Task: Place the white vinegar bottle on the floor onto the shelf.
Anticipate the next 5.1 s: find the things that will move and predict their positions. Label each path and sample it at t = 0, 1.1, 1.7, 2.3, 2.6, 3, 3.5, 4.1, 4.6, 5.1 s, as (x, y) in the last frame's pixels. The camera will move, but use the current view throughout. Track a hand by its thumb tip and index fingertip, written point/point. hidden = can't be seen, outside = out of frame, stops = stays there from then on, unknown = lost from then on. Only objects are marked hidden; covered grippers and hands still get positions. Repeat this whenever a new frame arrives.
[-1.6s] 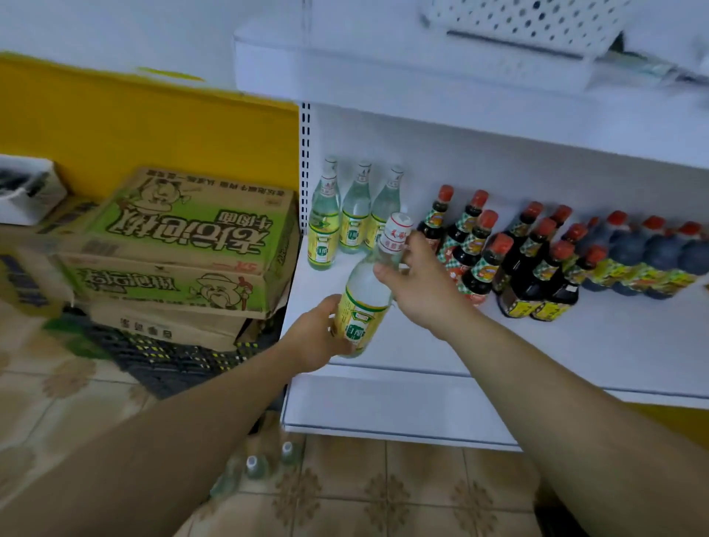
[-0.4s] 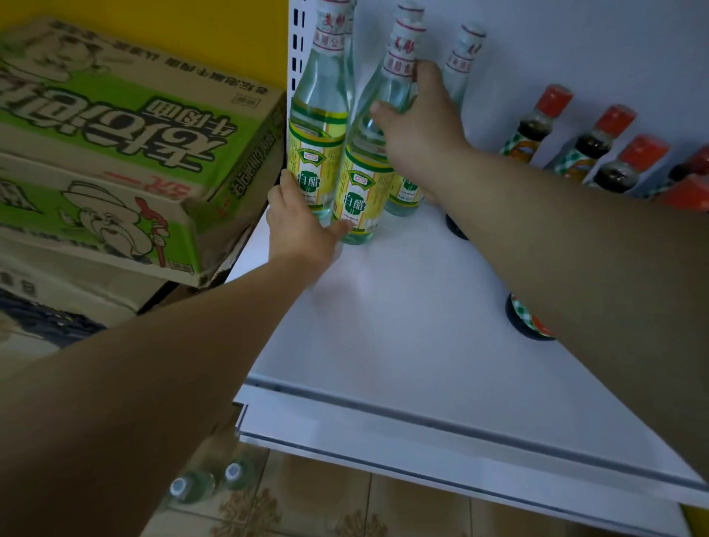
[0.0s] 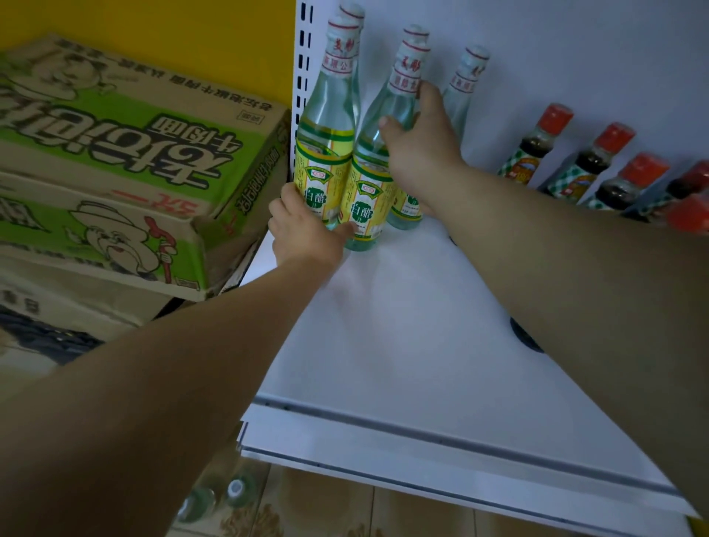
clear white vinegar bottle: (143, 517) (143, 517) (143, 517) (133, 522) outside hidden hidden hidden (460, 340) (419, 273)
left hand: (353, 223)/(296, 189) outside outside outside/(108, 516) outside unknown
right hand: (384, 114)/(402, 85) outside/(19, 481) outside/(95, 515) (94, 527)/(112, 508) outside unknown

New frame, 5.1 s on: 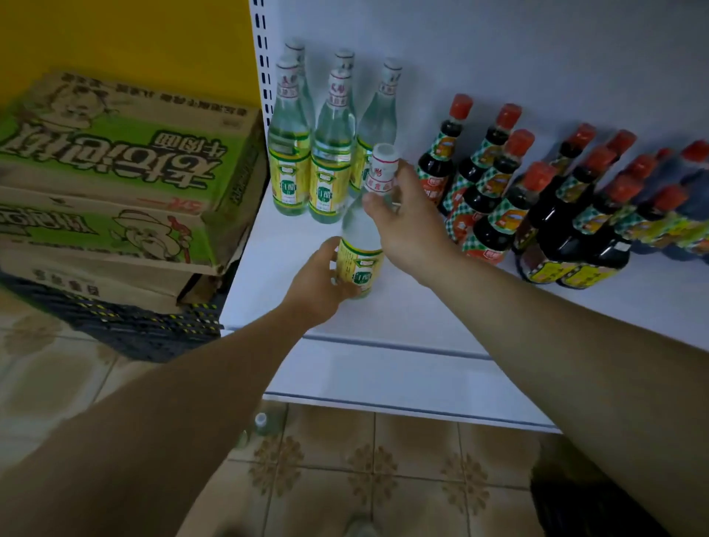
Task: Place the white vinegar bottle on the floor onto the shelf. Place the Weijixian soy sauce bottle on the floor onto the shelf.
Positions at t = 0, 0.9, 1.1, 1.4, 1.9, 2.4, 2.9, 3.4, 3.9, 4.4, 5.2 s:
clear white vinegar bottle: (363, 235) (371, 174) (371, 169) (372, 161) (370, 171) stops
red-capped Weijixian soy sauce bottle: (159, 460) (159, 460) (159, 460) (159, 460) (159, 460) (159, 460) (159, 460) (159, 460) (159, 460) (155, 467) outside
left hand: (361, 287)/(350, 242) (362, 217)/(309, 190) (362, 209)/(313, 191) (361, 203)/(312, 192) (325, 254)/(302, 216) (57, 473)/(64, 356) outside outside (100, 512)/(95, 474) (143, 489)/(143, 452) unknown
right hand: (365, 190)/(375, 160) (370, 150)/(383, 121) (369, 146)/(384, 114) (369, 141)/(385, 111) (352, 192)/(364, 174) (202, 354)/(276, 277) outside outside (113, 480)/(130, 451) (132, 465)/(138, 454) unknown

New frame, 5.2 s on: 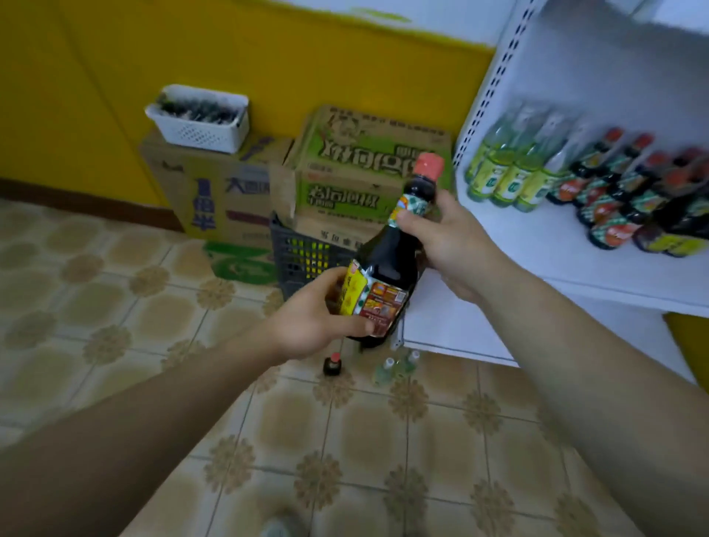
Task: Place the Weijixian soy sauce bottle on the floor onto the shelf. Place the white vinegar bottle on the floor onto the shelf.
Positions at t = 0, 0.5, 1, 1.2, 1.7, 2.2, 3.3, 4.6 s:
red-capped Weijixian soy sauce bottle: (384, 269) outside outside outside outside outside (690, 248) (691, 248)
left hand: (377, 328)/(366, 275) outside outside outside outside outside (686, 276)/(668, 239) outside
right hand: (392, 210)/(400, 189) outside outside outside outside outside outside outside

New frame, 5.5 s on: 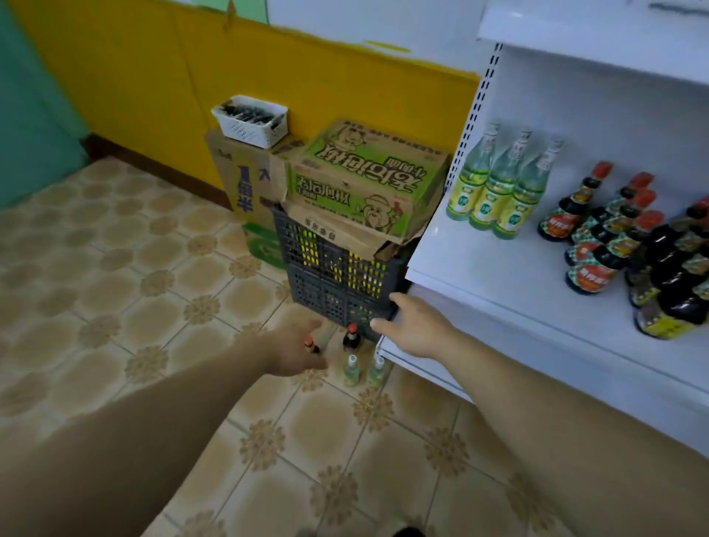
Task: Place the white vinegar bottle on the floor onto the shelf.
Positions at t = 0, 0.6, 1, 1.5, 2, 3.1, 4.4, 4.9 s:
clear white vinegar bottle: (351, 371) (351, 371) (351, 371) (352, 371) (330, 313) (538, 275) (459, 217) (462, 206)
left hand: (330, 358)/(318, 317) (325, 363)/(317, 340) (331, 382)/(328, 362) (341, 381)/(344, 359) (300, 335)/(319, 296) (499, 334)/(529, 245) (453, 241)/(453, 206) (455, 229)/(456, 193)
right hand: (369, 315)/(390, 290) (360, 331)/(372, 329) (345, 359)/(358, 353) (349, 357)/(352, 356) (340, 262)/(340, 266) (612, 164)/(608, 148) (468, 187)/(476, 173) (470, 174)/(481, 162)

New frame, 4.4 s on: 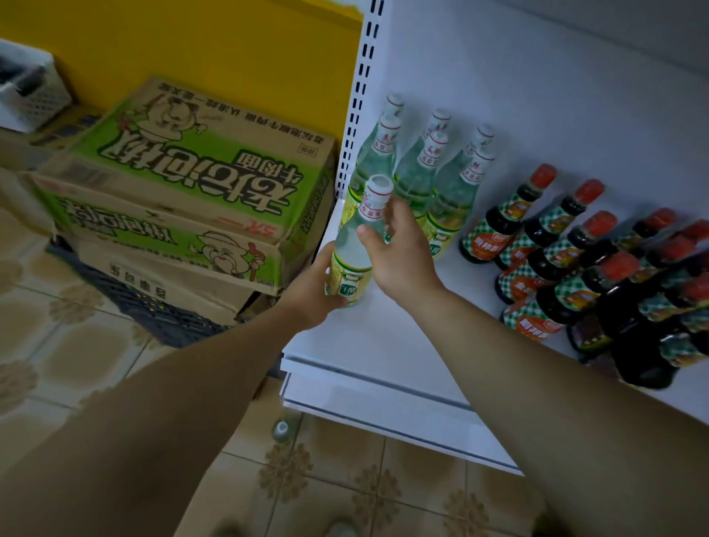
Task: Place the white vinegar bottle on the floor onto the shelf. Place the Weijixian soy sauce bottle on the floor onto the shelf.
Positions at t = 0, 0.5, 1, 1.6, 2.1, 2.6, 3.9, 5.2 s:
clear white vinegar bottle: (357, 249) (361, 226) stops
red-capped Weijixian soy sauce bottle: (185, 419) (185, 419) (185, 419) (185, 419) (185, 419) (185, 419) outside hidden
left hand: (349, 300)/(344, 242) (351, 274)/(347, 216) (350, 270)/(330, 210) (172, 427)/(175, 361) (56, 516)/(59, 457) (153, 459)/(148, 422) outside unknown
right hand: (360, 226)/(371, 198) (361, 199)/(377, 173) (355, 201)/(394, 169) (209, 361)/(253, 312) (103, 443)/(145, 404) (159, 431)/(180, 407) outside unknown

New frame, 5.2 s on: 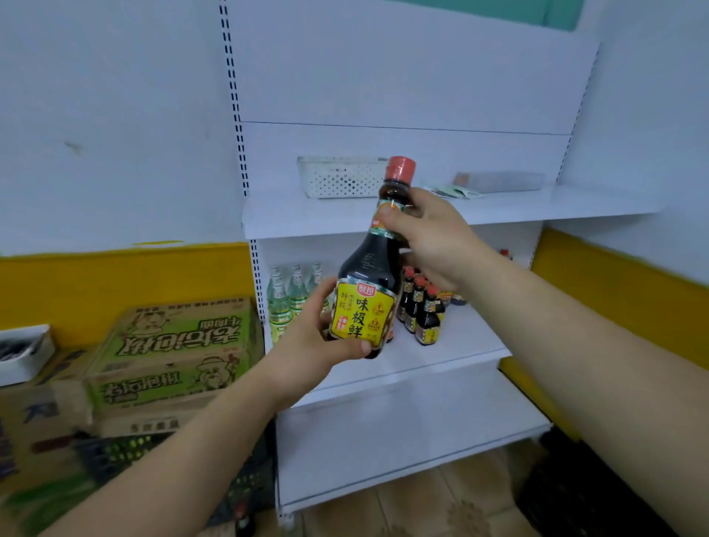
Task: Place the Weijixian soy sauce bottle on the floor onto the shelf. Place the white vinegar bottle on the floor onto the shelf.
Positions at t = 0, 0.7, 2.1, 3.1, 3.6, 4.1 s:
red-capped Weijixian soy sauce bottle: (369, 277) (423, 319) (445, 328) (452, 311) (449, 319) (449, 319)
left hand: (367, 348)/(350, 276) (412, 350)/(408, 298) (452, 337)/(417, 324) (455, 320)/(428, 314) (415, 342)/(382, 325) (317, 477)/(279, 458)
right hand: (376, 209)/(376, 198) (425, 279)/(429, 266) (451, 309)/(449, 296) (453, 289)/(449, 273) (423, 298)/(414, 281) (320, 416)/(311, 388)

